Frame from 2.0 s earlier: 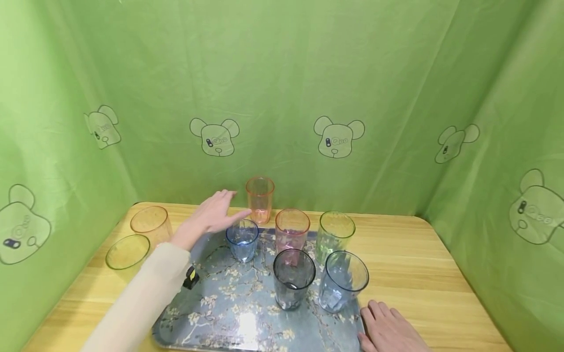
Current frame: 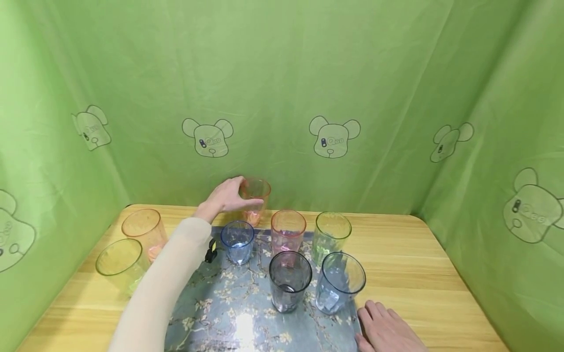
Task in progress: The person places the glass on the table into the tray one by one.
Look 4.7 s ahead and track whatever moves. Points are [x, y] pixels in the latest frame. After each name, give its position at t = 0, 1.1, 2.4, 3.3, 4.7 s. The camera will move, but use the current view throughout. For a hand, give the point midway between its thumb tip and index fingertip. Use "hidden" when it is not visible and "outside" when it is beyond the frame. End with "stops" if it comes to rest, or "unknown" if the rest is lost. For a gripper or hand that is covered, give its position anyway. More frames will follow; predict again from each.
pink translucent glass: [255, 201] [241, 194] [225, 204] [230, 254] [238, 284]
left hand: [268, 194] [255, 190] [237, 204] [243, 254] [252, 279]

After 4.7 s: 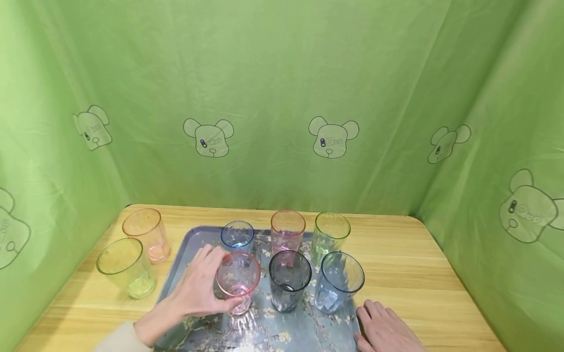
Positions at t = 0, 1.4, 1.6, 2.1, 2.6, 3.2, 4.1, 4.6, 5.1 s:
left hand: [252, 278] [227, 264] [213, 262] [170, 255] [135, 253] [131, 263] [143, 267] [145, 267] [149, 268]

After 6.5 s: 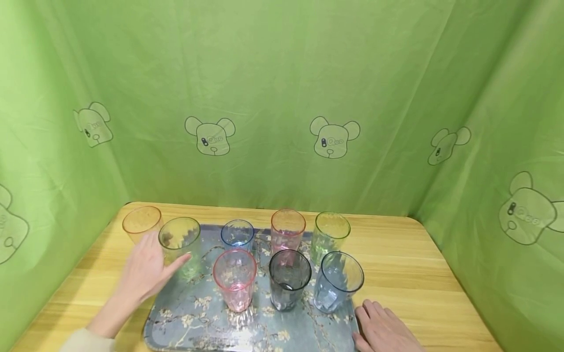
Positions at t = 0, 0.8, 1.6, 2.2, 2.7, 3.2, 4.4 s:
green translucent glass: [183, 248] [197, 241] [198, 237] stops
left hand: [194, 243] [208, 240] [207, 232] [211, 233] [205, 231] [184, 238] [148, 236]

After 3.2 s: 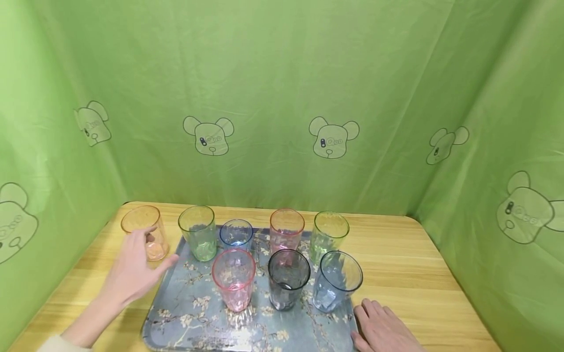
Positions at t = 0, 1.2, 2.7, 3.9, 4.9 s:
pink translucent glass: [146, 233] [146, 233] [147, 231] [145, 244] [162, 258]
left hand: [183, 238] [146, 236] [161, 231] [158, 243] [177, 259]

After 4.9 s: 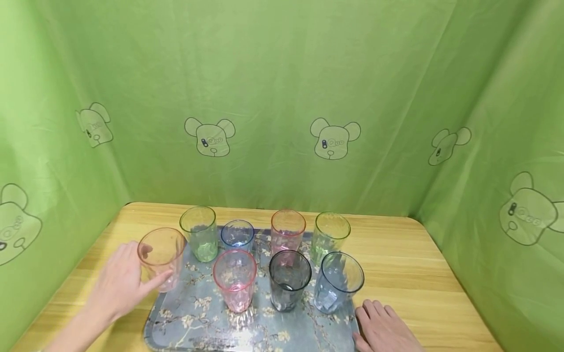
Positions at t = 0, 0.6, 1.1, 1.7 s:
pink translucent glass: [163, 259] [176, 270] [184, 276] [188, 276]
left hand: [178, 259] [189, 270] [198, 275] [202, 275]

